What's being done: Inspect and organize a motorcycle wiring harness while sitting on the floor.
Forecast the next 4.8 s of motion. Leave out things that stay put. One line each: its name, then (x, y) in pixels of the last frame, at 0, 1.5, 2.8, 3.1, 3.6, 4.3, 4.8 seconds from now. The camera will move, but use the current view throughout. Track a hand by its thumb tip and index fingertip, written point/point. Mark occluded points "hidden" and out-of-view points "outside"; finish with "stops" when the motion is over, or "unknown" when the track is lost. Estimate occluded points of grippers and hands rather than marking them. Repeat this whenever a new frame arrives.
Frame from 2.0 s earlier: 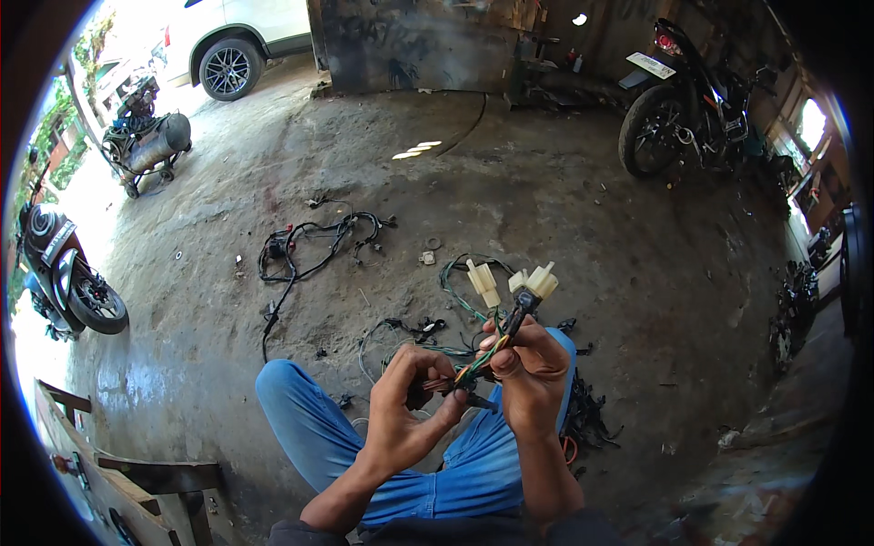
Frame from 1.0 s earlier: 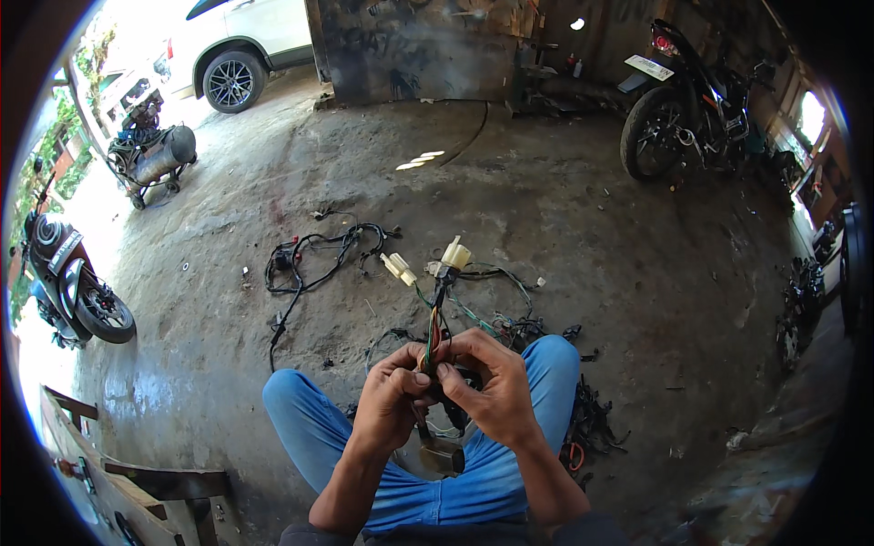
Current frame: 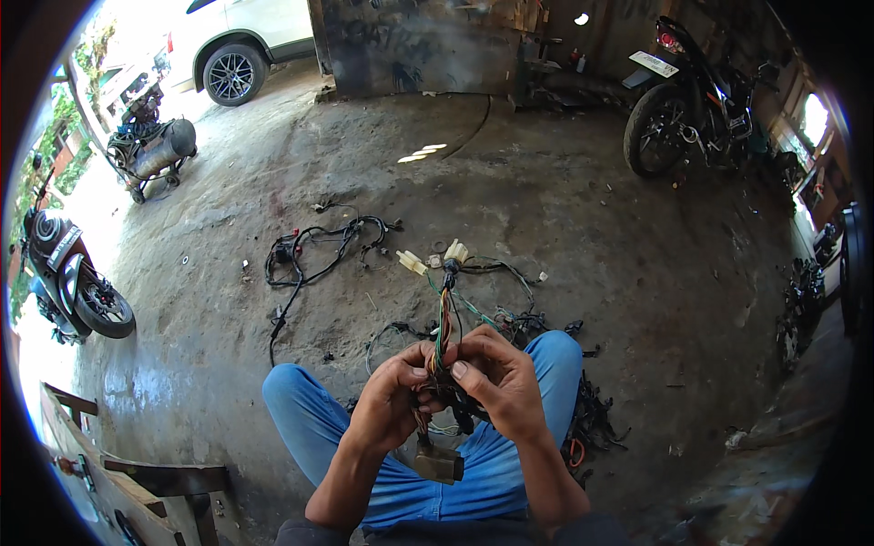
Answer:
multicolored wiring harness with white connectors: (440, 369) (451, 372) (461, 379) (458, 378) (447, 376) (427, 369) (413, 365)
left hand: (419, 375)/(445, 358) (434, 352)/(440, 359) (465, 394)/(461, 367) (441, 393)/(455, 368) (428, 369)/(440, 372) (403, 360)/(413, 361) (388, 354)/(398, 350)
right hand: (456, 370)/(446, 359) (472, 374)/(460, 359) (469, 362)/(468, 355) (464, 360)/(469, 351) (464, 389)/(467, 363) (487, 379)/(495, 371) (507, 376)/(515, 363)

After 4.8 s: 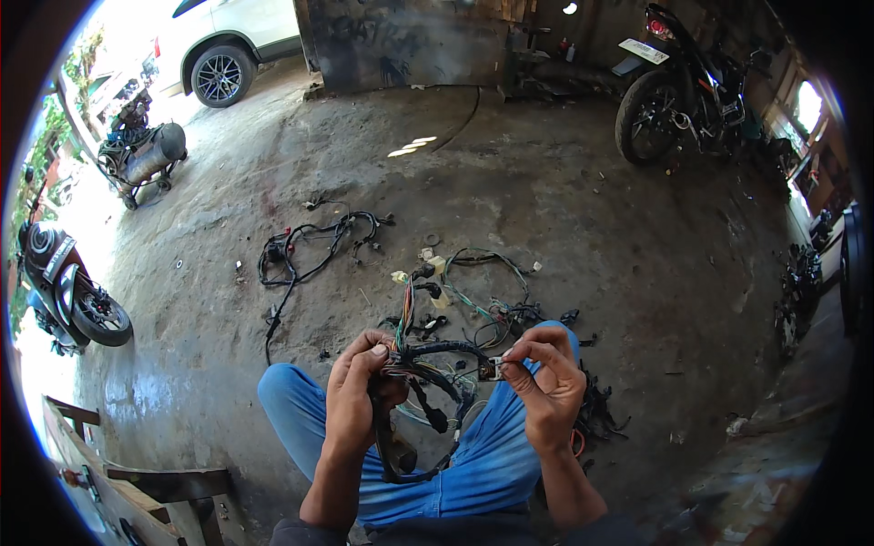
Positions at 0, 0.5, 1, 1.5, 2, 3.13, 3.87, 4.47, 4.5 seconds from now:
multicolored wiring harness with white connectors: (404, 360) (401, 360) (377, 352) (406, 365) (425, 375) (443, 373) stops
left hand: (379, 350)/(389, 345) (377, 347)/(388, 345) (351, 332)/(364, 336) (381, 356)/(390, 353) (402, 371)/(405, 361) (430, 364)/(429, 356) (423, 361)/(423, 353) (444, 381)/(433, 360) (444, 381)/(433, 360)
right hand: (501, 369)/(508, 355) (499, 371)/(502, 356) (503, 342)/(501, 320) (434, 411)/(435, 393) (437, 397)/(447, 379) (463, 398)/(467, 387) (457, 378)/(457, 358) stops

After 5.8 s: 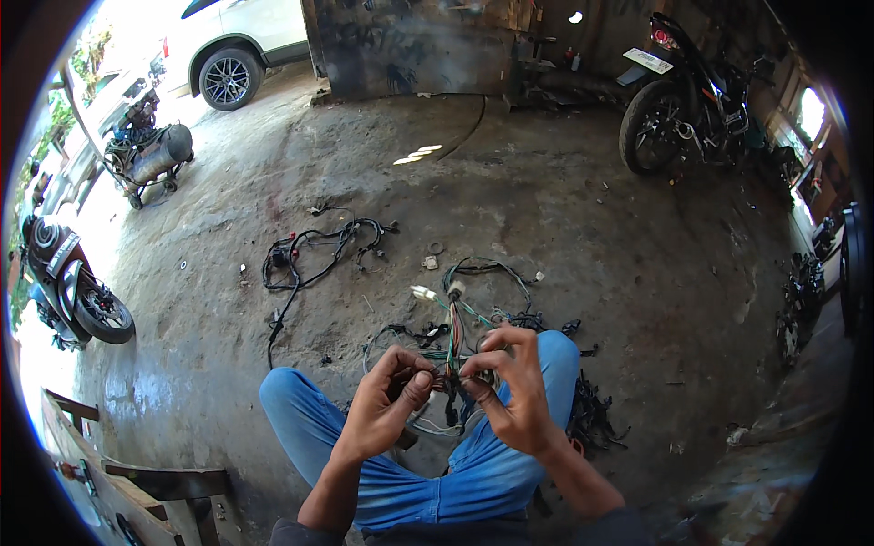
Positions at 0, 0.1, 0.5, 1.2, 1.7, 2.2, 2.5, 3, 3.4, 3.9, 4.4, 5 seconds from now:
multicolored wiring harness with white connectors: (449, 375) (455, 371) (459, 376) (462, 373) (456, 377) (449, 378) (435, 380) (425, 379) (422, 382) (424, 380) (422, 383) (434, 381)
left hand: (430, 377)/(429, 371) (434, 378)/(431, 372) (447, 383)/(451, 377) (456, 390)/(457, 372) (440, 372)/(443, 369) (429, 358)/(428, 366) (433, 357)/(436, 361) (431, 363)/(433, 356) (424, 357)/(424, 359) (423, 352)/(428, 357) (427, 356)/(433, 362) (431, 379)/(438, 376)
right hand: (468, 386)/(468, 376) (473, 391)/(486, 375) (464, 389)/(475, 383) (463, 390)/(464, 376) (469, 384)/(469, 375) (467, 385)/(465, 376) (444, 403)/(443, 390) (440, 415)/(425, 393) (448, 398)/(437, 384) (438, 384)/(437, 369) (434, 388)/(435, 371) (449, 380)/(449, 372)

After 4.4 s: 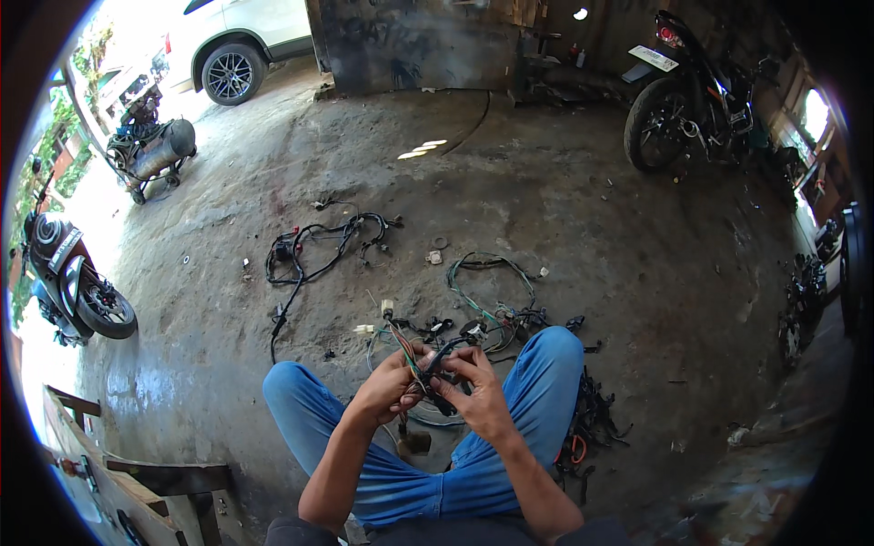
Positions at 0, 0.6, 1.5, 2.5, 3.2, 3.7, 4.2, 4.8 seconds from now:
multicolored wiring harness with white connectors: (423, 378) (436, 376) (435, 368) (438, 366) (436, 366) (436, 365) (434, 369) (441, 375)
left hand: (429, 352)/(435, 358) (432, 375)/(440, 372) (416, 346)/(426, 355) (426, 349)/(439, 358) (421, 346)/(432, 359) (426, 354)/(433, 360) (426, 359)/(431, 361) (430, 365)/(435, 367)
right hand: (435, 384)/(436, 367) (450, 375)/(451, 368) (451, 373)/(456, 361) (456, 385)/(447, 365) (452, 375)/(448, 356) (451, 379)/(447, 364) (451, 387)/(444, 370) (451, 391)/(452, 387)

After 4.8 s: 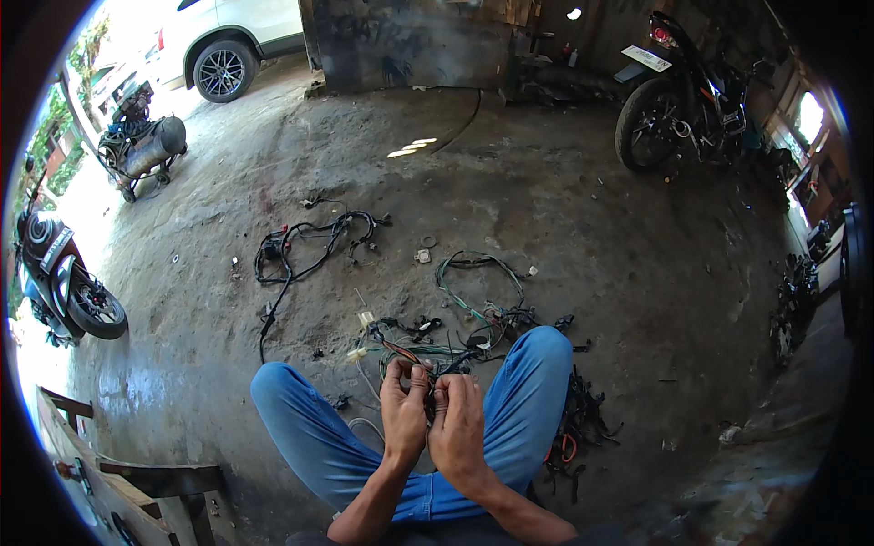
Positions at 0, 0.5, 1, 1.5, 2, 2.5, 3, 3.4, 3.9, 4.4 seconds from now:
left hand: (417, 366)/(423, 367) (409, 355)/(418, 358) (421, 363)/(439, 355) (427, 346)/(432, 364) (430, 354)/(436, 364) (415, 336)/(429, 342) (430, 375)/(423, 352) (435, 369)/(427, 361) (406, 347)/(410, 353) (410, 360)/(418, 358)
right hand: (439, 392)/(440, 388) (440, 388)/(439, 370) (441, 376)/(441, 366) (438, 370)/(440, 361) (443, 386)/(444, 381) (433, 386)/(444, 366) (446, 377)/(449, 365) (445, 367)/(450, 353) (411, 323)/(445, 322) (407, 293)/(414, 284)

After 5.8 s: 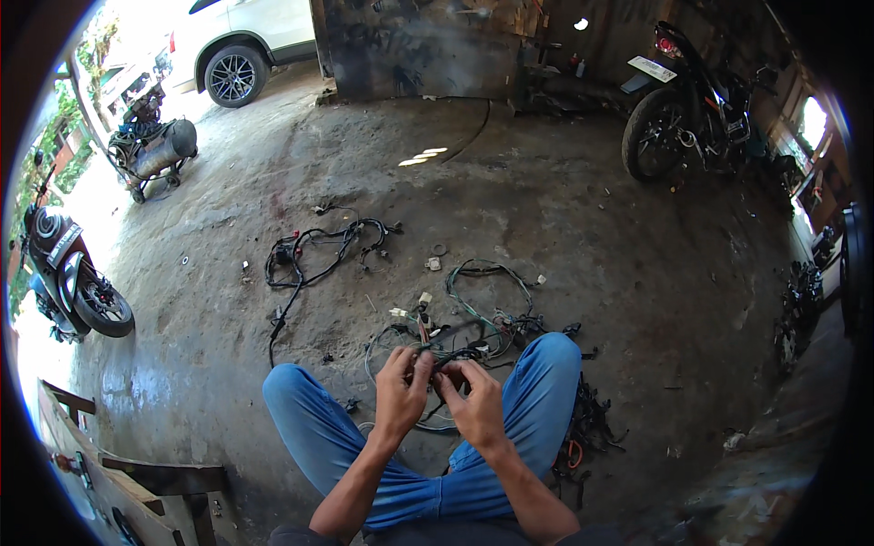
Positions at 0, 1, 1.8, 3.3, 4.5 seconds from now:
multicolored wiring harness with white connectors: (434, 369) (382, 344) (423, 354) (442, 362) (437, 356)
left hand: (433, 360)/(429, 360) (366, 320)/(374, 327) (403, 332)/(418, 334) (442, 356)/(434, 353) (431, 349)/(427, 345)
right hand: (442, 378)/(447, 372) (483, 427)/(474, 415) (614, 377)/(623, 363) (471, 352)/(468, 352) (454, 374)/(467, 361)

